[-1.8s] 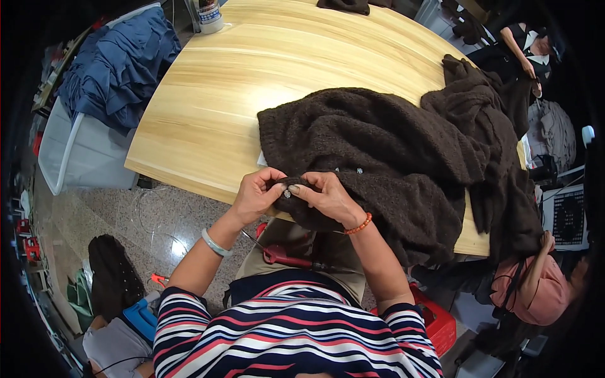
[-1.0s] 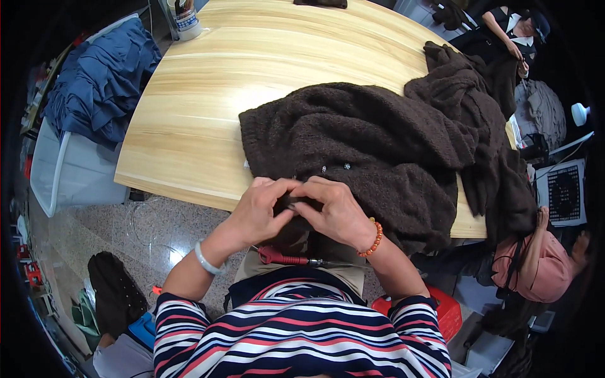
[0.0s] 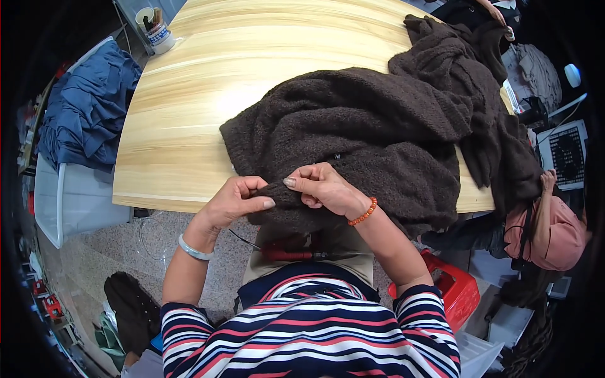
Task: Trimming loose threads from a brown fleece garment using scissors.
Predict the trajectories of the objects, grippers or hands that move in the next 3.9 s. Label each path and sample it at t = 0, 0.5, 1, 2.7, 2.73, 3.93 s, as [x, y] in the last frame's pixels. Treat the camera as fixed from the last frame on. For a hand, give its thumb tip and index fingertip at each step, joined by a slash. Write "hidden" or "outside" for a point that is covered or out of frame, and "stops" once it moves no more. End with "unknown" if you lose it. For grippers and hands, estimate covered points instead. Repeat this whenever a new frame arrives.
brown fleece cardigan with buttons: [340, 144] [355, 147] [351, 149] [371, 143] stops
left hand: [273, 204]/[271, 199] [276, 210]/[272, 207] [269, 219]/[267, 208] [269, 181]/[269, 178] [269, 181]/[270, 178] [261, 191]/[264, 188]
right hand: [286, 182]/[286, 190] [281, 205]/[281, 199] [281, 217]/[279, 208] [276, 198]/[278, 186] stops

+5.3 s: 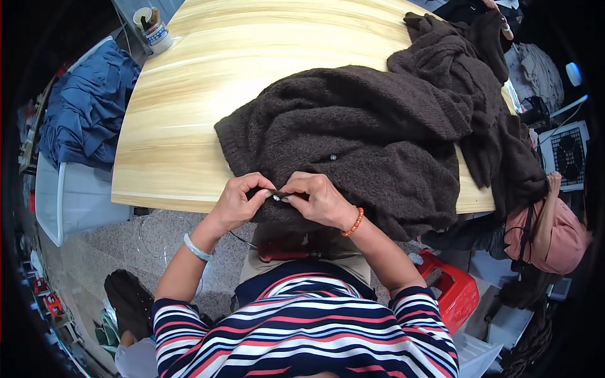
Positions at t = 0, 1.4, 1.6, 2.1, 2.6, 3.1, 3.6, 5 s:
brown fleece cardigan with buttons: [338, 142] [336, 141] [337, 141] [337, 143] [338, 145] [344, 143] [344, 144] [369, 153]
left hand: [267, 193]/[270, 192] [274, 198]/[272, 188] [277, 202]/[273, 189] [276, 205]/[270, 194] [284, 206]/[283, 175] [290, 198]/[289, 193] [289, 203]/[289, 199] [292, 174]/[290, 174]
right hand: [289, 198]/[283, 193] [281, 191]/[280, 196] [281, 188]/[283, 194] [281, 189]/[284, 194] [311, 200]/[312, 191] [312, 186]/[313, 188] [299, 198]/[297, 189] [296, 193]/[298, 182]

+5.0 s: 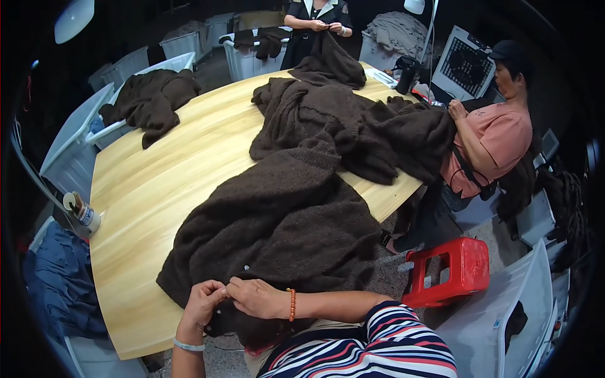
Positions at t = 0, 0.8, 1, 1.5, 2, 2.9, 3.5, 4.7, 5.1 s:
brown fleece cardigan with buttons: [269, 241] [270, 241] [271, 241] [253, 244] [246, 248] [241, 251] [244, 253] [258, 245] [251, 248]
left hand: [226, 290]/[226, 290] [221, 291]/[224, 289] [225, 295]/[225, 290] [227, 296]/[228, 292] [231, 295]/[233, 294] [238, 308]/[234, 303] [237, 309]/[237, 305] [239, 310]/[239, 308] [240, 312]/[241, 309]
right hand: [236, 302]/[231, 293] [232, 298]/[228, 288] [234, 297]/[230, 287] [243, 296]/[234, 289] [245, 296]/[237, 289] [247, 301]/[238, 297] [247, 303]/[243, 299] [242, 307]/[238, 299] [250, 306]/[245, 302]

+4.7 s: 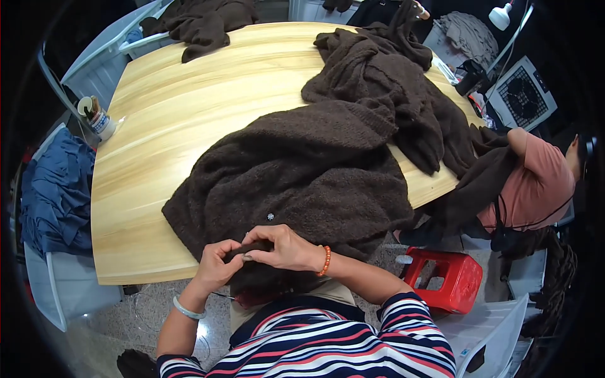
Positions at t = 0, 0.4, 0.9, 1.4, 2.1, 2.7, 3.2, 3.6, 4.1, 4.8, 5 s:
brown fleece cardigan with buttons: [288, 189] [280, 190] [306, 190] [312, 189] [307, 192] [307, 190] [301, 189] [298, 187] [280, 191] stops
left hand: [244, 255]/[245, 253] [245, 258]/[246, 254] [244, 236]/[242, 232] [236, 231]/[239, 229] [235, 240]/[235, 234] [230, 240]/[234, 235] [231, 241]/[235, 237] [232, 241]/[234, 237] [238, 238]/[242, 235] stops
right hand: [251, 254]/[248, 244] [259, 255]/[255, 249] [254, 257]/[246, 250] [244, 244]/[245, 235] [247, 241]/[247, 233] [247, 241]/[246, 233] [249, 241]/[246, 235] [249, 241]/[245, 233] [257, 240]/[251, 233] stops

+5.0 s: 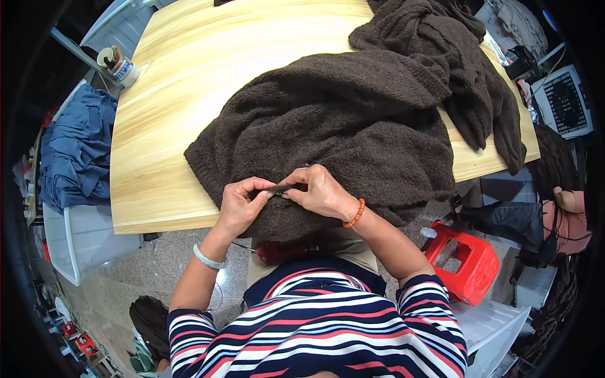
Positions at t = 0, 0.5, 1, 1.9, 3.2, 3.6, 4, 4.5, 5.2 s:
brown fleece cardigan with buttons: [321, 141] [319, 141] [340, 143] [318, 141] [324, 141] [326, 138] [326, 138] [325, 138] [335, 138]
left hand: [268, 191]/[273, 187] [267, 191]/[272, 187] [260, 193]/[265, 190] [271, 193]/[272, 191] [291, 201]/[291, 172] [298, 208]/[292, 207] [294, 200]/[292, 194] [291, 197]/[288, 195] [292, 200]/[295, 190]
right hand: [288, 193]/[283, 185] [286, 195]/[282, 187] [285, 192]/[278, 187] [284, 197]/[285, 195] [312, 196]/[311, 186] [311, 183]/[311, 188] [307, 182]/[309, 188] [308, 183]/[302, 174] [307, 197]/[303, 189]

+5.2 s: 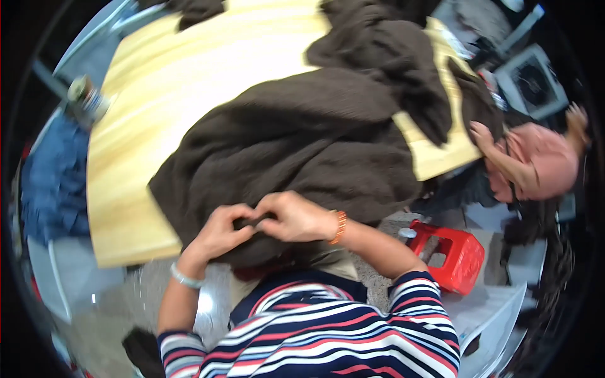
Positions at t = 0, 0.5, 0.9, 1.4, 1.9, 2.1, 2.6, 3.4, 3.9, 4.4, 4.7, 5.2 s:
brown fleece cardigan with buttons: [286, 163] [308, 164] [304, 163] [303, 163] [290, 165] [279, 169] [277, 161] [279, 166] [280, 167] [280, 167] [280, 171] [294, 172]
left hand: [253, 227]/[255, 217] [251, 212]/[252, 206] [246, 210]/[245, 206] [242, 202]/[244, 202] [245, 213]/[247, 204] [244, 214]/[246, 208] [244, 209]/[245, 204] [245, 215]/[247, 209] [249, 218]/[248, 215] [260, 232]/[249, 204] [251, 238]/[227, 181] [243, 187]/[234, 139]
right hand: [265, 224]/[261, 217] [260, 227]/[251, 219] [259, 226]/[255, 217] [252, 212]/[251, 198] [257, 213]/[258, 205] [260, 217]/[258, 209] [264, 208]/[256, 202] [268, 206]/[259, 202] [268, 215]/[262, 217] [256, 203]/[259, 202] [302, 193]/[296, 131] [286, 201]/[281, 185]

